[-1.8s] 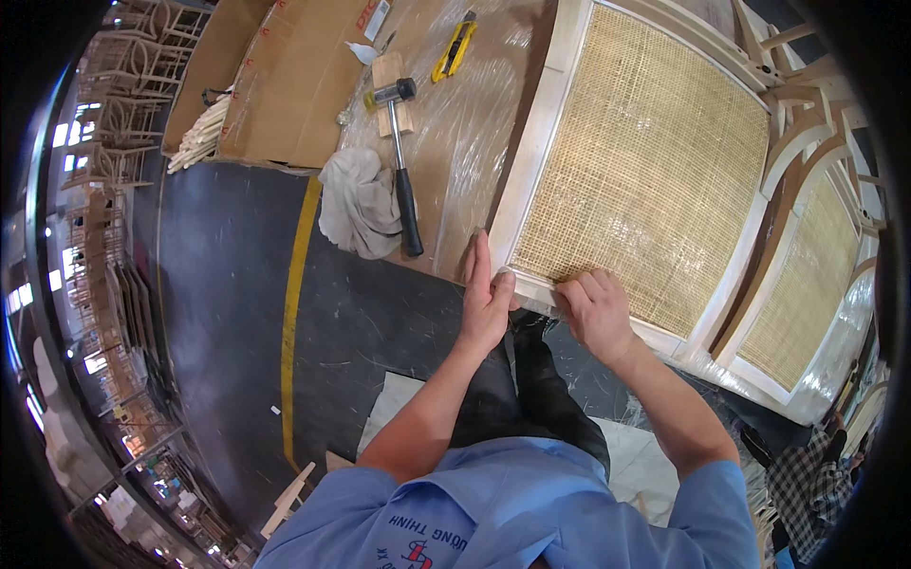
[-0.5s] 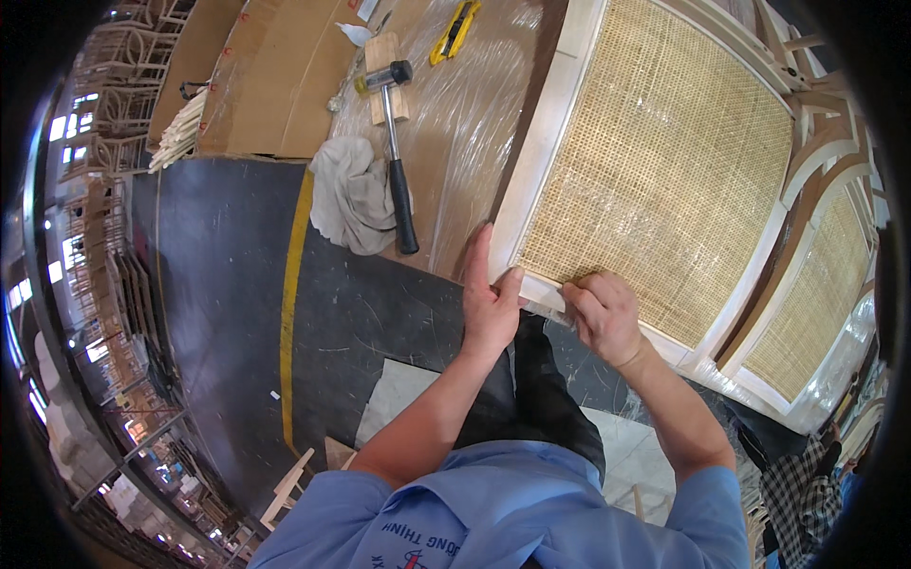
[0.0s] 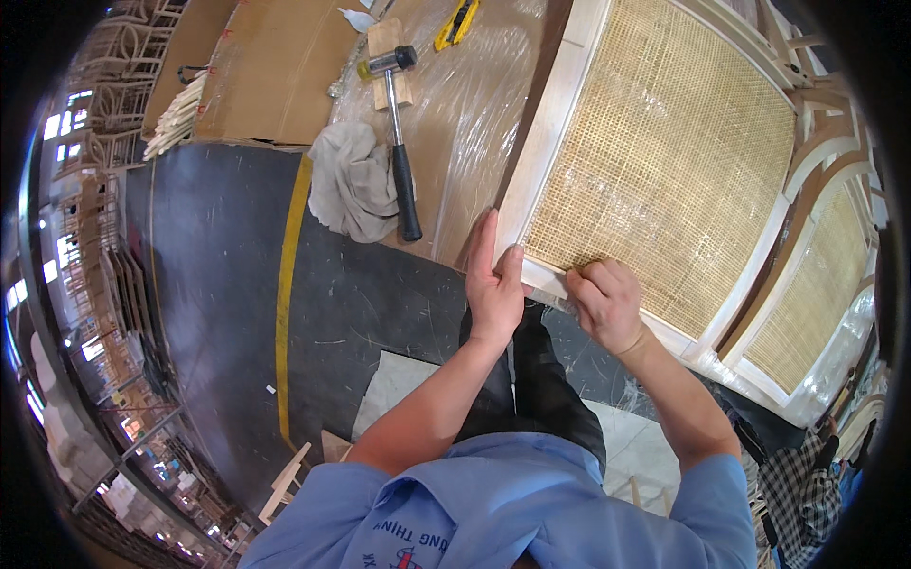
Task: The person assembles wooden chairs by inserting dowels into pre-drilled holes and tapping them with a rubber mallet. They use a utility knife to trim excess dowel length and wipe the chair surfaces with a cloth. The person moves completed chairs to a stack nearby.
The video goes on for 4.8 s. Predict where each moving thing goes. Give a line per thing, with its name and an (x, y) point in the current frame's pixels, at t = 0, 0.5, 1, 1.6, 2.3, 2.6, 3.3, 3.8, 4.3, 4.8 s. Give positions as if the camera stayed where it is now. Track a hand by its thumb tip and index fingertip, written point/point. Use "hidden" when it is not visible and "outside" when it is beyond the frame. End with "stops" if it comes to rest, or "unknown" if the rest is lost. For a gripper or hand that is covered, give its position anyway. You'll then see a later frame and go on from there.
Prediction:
rubber mallet with black grip: (397, 137) (397, 137) (424, 119) (612, 338) (667, 377) (690, 420) (674, 399) (664, 370) (659, 366) (678, 365)
left hand: (515, 249)/(493, 210) (504, 256)/(488, 207) (447, 344)/(463, 317) (522, 332)/(553, 320) (612, 336)/(653, 315) (608, 333)/(652, 314) (616, 328)/(655, 316) (617, 327)/(657, 315) (611, 326)/(651, 310) (605, 325)/(645, 306)
right hand: (576, 291)/(571, 276) (591, 285)/(592, 273) (419, 163)/(442, 154) (560, 362)/(577, 345) (628, 397)/(643, 386) (643, 420)/(665, 411) (636, 408)/(661, 398) (630, 391)/(653, 378) (628, 391)/(650, 376) (645, 393)/(664, 377)

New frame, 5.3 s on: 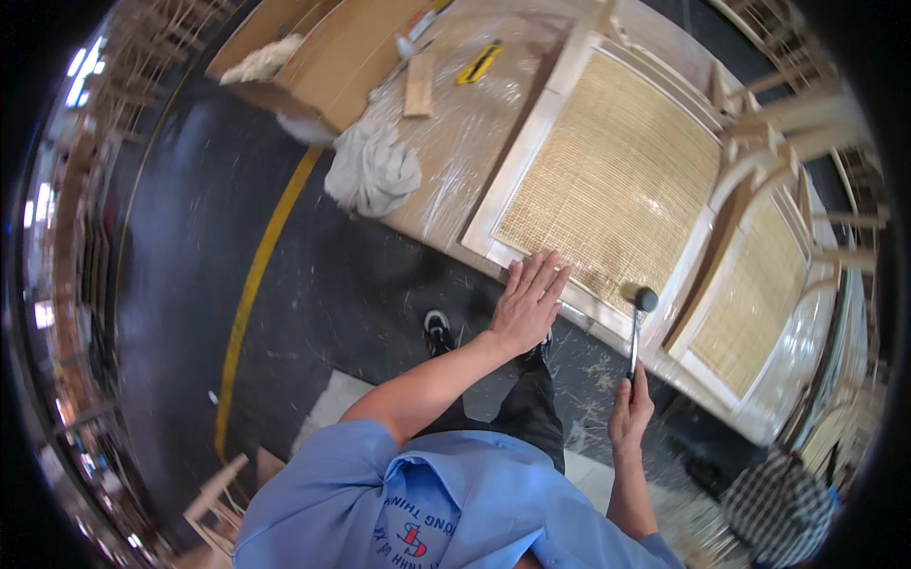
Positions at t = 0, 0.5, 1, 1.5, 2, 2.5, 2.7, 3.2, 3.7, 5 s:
rubber mallet with black grip: (636, 334) (535, 238) (534, 231) (556, 218) (616, 288) (596, 266) (593, 270) (588, 285) (619, 348) (563, 303)
left hand: (557, 308)/(567, 266) (570, 290)/(557, 254) unknown
right hand: (625, 379)/(636, 358) (579, 268)/(566, 243) (584, 254)/(567, 230) (598, 255)/(588, 226) (600, 330)/(608, 328) (580, 298)/(593, 291) (580, 299)/(591, 294) (570, 317)/(586, 310) (591, 379)/(606, 367) (552, 351)/(564, 331)

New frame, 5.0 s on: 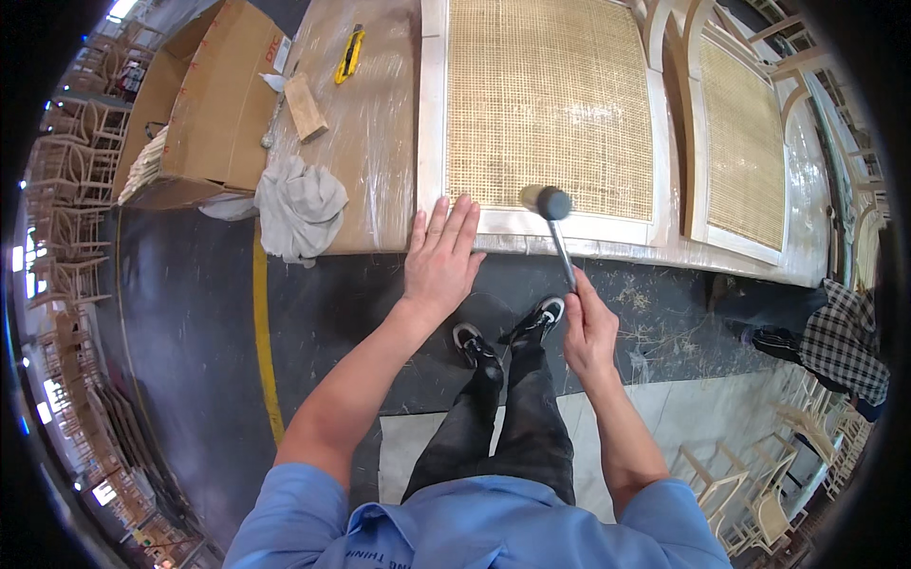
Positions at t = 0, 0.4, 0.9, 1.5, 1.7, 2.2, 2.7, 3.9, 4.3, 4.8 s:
rubber mallet with black grip: (559, 242) (526, 242) (520, 226) (498, 227) (489, 244) (670, 263) (701, 277) (677, 190) (678, 194) (659, 196)
left hand: (483, 254)/(478, 204) (459, 245)/(445, 204) (452, 227)/(420, 193) (448, 229)/(417, 196) (447, 225)/(423, 194) (617, 265)/(630, 222) (605, 269)/(621, 229) (406, 128)/(404, 128) (420, 125)/(417, 123) (409, 214)/(398, 183)
right hand: (573, 298)/(575, 270) (547, 285)/(547, 255) (531, 277)/(528, 241) (522, 280)/(517, 242) (526, 284)/(519, 252) (656, 317)/(669, 295) (668, 321)/(691, 298) (663, 225)/(664, 218) (658, 228)/(663, 222) (641, 249)/(646, 231)

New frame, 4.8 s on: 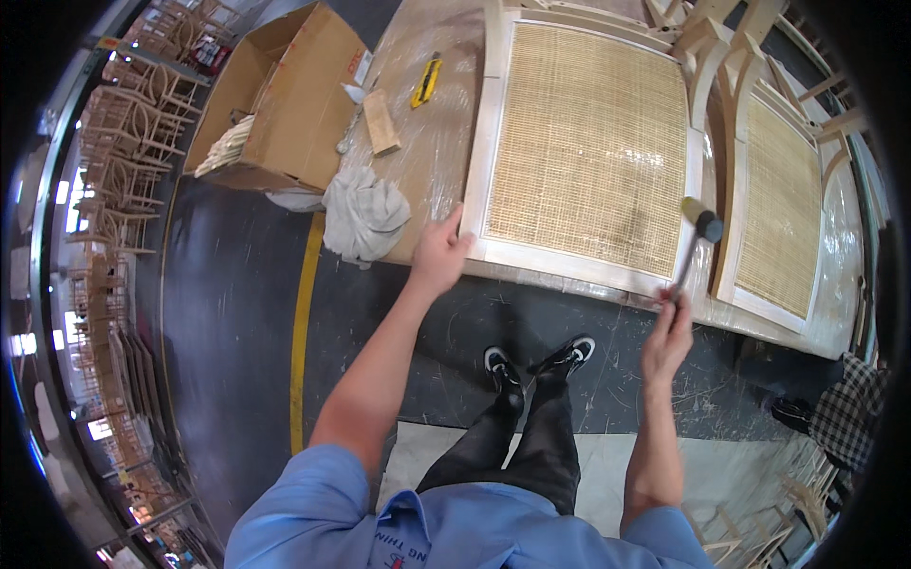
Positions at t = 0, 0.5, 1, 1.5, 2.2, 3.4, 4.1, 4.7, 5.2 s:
rubber mallet with black grip: (692, 253) (535, 261) (579, 273) (635, 311) (667, 312) (455, 158) (443, 140) (585, 154) (704, 236)
long thin wooden dowel strip: hidden hidden hidden hidden hidden hidden (220, 134) (194, 136) (536, 40)
left hand: (463, 238)/(457, 208) (499, 260)/(468, 208) (496, 260)/(479, 222) (548, 297)/(555, 251) (543, 294)/(551, 249) (253, 144)/(246, 149) (177, 153)/(170, 158) (48, 200)/(51, 194) outside
right hand: (667, 301)/(675, 286) (550, 307)/(546, 277) (583, 323)/(588, 295) (629, 359)/(640, 331) (670, 353)/(677, 325) (393, 221)/(400, 210) (445, 183)/(453, 161) (583, 199)/(593, 170) (702, 249)/(707, 237)

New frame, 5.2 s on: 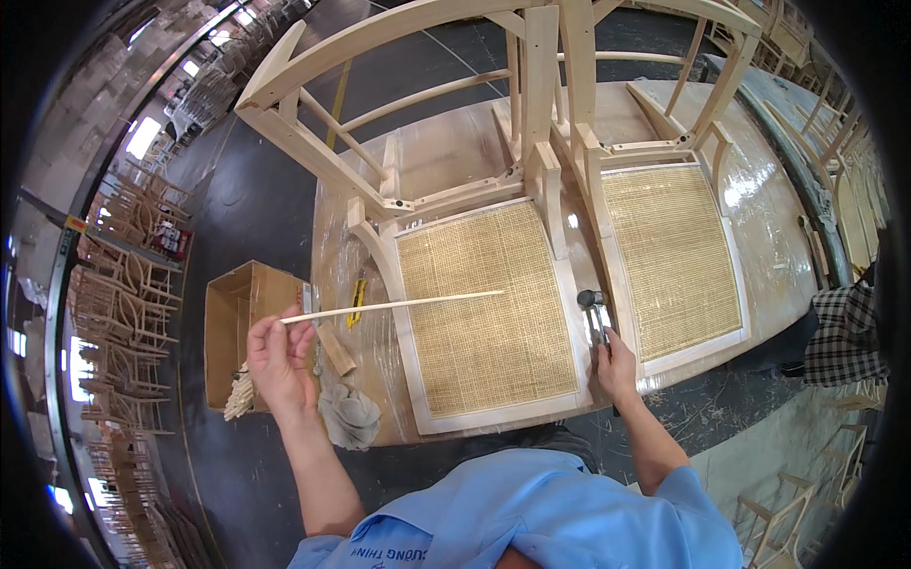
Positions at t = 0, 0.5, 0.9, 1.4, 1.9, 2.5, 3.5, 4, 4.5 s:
rubber mallet with black grip: (601, 330) hidden hidden hidden (596, 308) stops
long thin wooden dowel strip: (391, 304) (442, 281) (474, 245) (469, 216) (459, 222) (459, 224) (457, 227) (459, 222) (449, 223)
left hand: (274, 323)/(273, 316) (346, 270)/(348, 266) (501, 267)/(520, 257) (469, 224)/(496, 208) (460, 225)/(488, 211) (461, 228)/(489, 213) (461, 230)/(490, 217) (496, 219)/(515, 207) (486, 223)/(513, 211)
right hand: (602, 343)/(606, 327) (548, 304)/(539, 287) (563, 276)/(557, 261) (581, 268)/(590, 252) (567, 259)/(576, 244) (556, 245)/(567, 231) (551, 238)/(561, 223) stops

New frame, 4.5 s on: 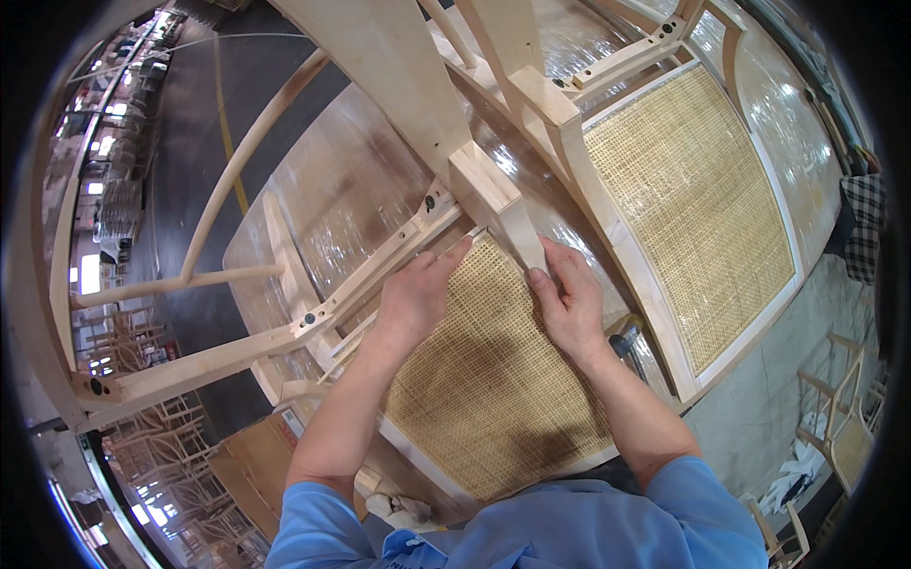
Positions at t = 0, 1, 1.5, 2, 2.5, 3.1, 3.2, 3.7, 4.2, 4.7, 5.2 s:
long thin wooden dowel strip: (387, 309) (377, 322) (400, 299) (410, 290) (404, 298) (383, 306) (383, 309) (383, 312) (383, 311) (383, 312) (406, 287)
left hand: (437, 277)/(467, 241) (441, 287)/(475, 240) (437, 283)/(475, 241) (408, 319)/(424, 274) (413, 303)/(414, 279) (376, 319)/(368, 304) (374, 321)/(365, 306) (410, 342)/(364, 327) (405, 338)/(366, 321) stops
right hand: (535, 273)/(541, 238) (534, 306)/(544, 259) (518, 289)/(509, 225) (508, 258)/(505, 218) (445, 269)/(432, 265) (396, 303)/(373, 296) (398, 304)/(376, 303) (401, 304)/(380, 305) (400, 298)/(382, 301) (402, 303)/(384, 305) (462, 343)/(443, 330)

